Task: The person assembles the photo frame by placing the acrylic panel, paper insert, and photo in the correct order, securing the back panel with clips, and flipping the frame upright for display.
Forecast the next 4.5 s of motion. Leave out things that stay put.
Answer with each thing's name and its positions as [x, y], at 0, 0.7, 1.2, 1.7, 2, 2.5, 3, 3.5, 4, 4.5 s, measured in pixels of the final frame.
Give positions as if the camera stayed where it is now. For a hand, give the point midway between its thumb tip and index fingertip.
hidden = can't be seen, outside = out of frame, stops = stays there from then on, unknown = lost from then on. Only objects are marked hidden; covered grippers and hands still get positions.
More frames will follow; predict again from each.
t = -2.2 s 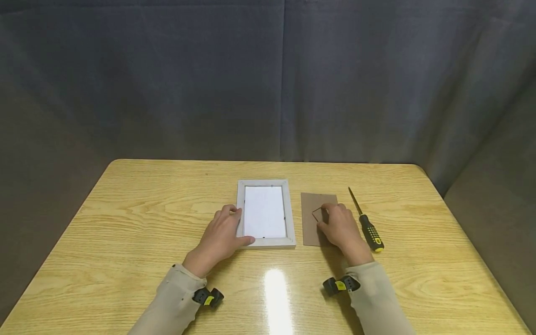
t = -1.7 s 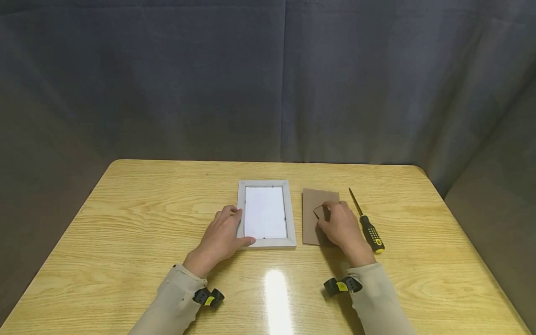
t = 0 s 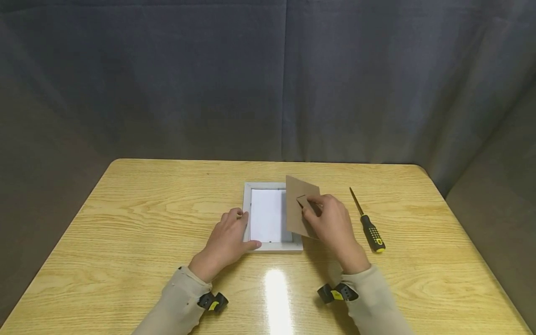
brown back panel with stand: [303, 207] [286, 216] [277, 221] stops
left hand: [256, 224] [258, 227] [259, 229] [260, 232] stops
right hand: [305, 202] [290, 211] [280, 216] [280, 217] [280, 216] [280, 218] stops

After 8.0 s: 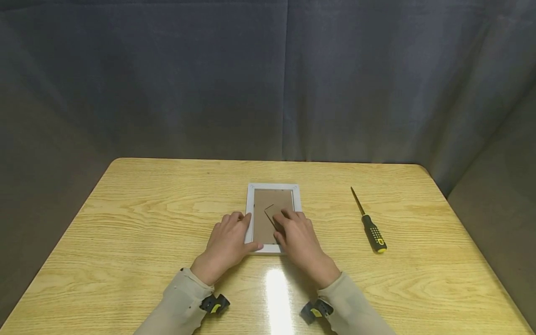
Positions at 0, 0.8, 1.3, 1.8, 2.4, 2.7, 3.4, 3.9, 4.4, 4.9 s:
black and yellow screwdriver: [368, 222] [368, 222] [368, 222] [368, 222] [368, 222] [368, 222] [368, 222] [368, 222] [369, 221] [356, 213]
right hand: [275, 222] [273, 221] [275, 218] [282, 213] [296, 206] [307, 203] [341, 202] [353, 211] [358, 207] [346, 200]

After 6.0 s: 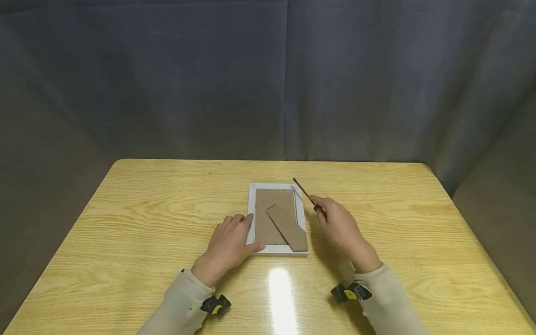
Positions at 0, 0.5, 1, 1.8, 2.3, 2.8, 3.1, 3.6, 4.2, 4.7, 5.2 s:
black and yellow screwdriver: [321, 211] [313, 211] [312, 211] [312, 216] [313, 216] [312, 212] [312, 212] [310, 214] [310, 215] stops
right hand: [312, 200] [308, 205] [304, 204] [304, 208] [304, 209] [305, 206] [304, 205] stops

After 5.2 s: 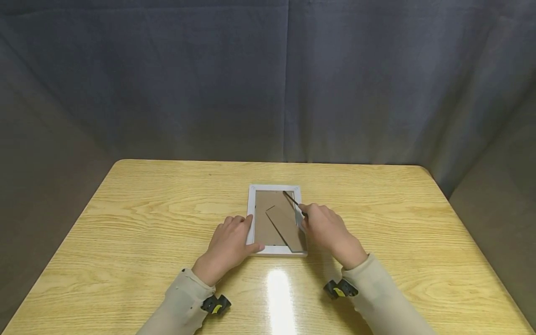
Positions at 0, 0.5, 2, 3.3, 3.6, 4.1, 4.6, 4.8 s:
black and yellow screwdriver: [307, 218] [306, 218] [305, 220] [304, 221] [303, 215] [300, 217] [290, 225] [288, 227]
right hand: [301, 209] [301, 209] [300, 211] [299, 212] [297, 208] [291, 207] [285, 219] [282, 220]

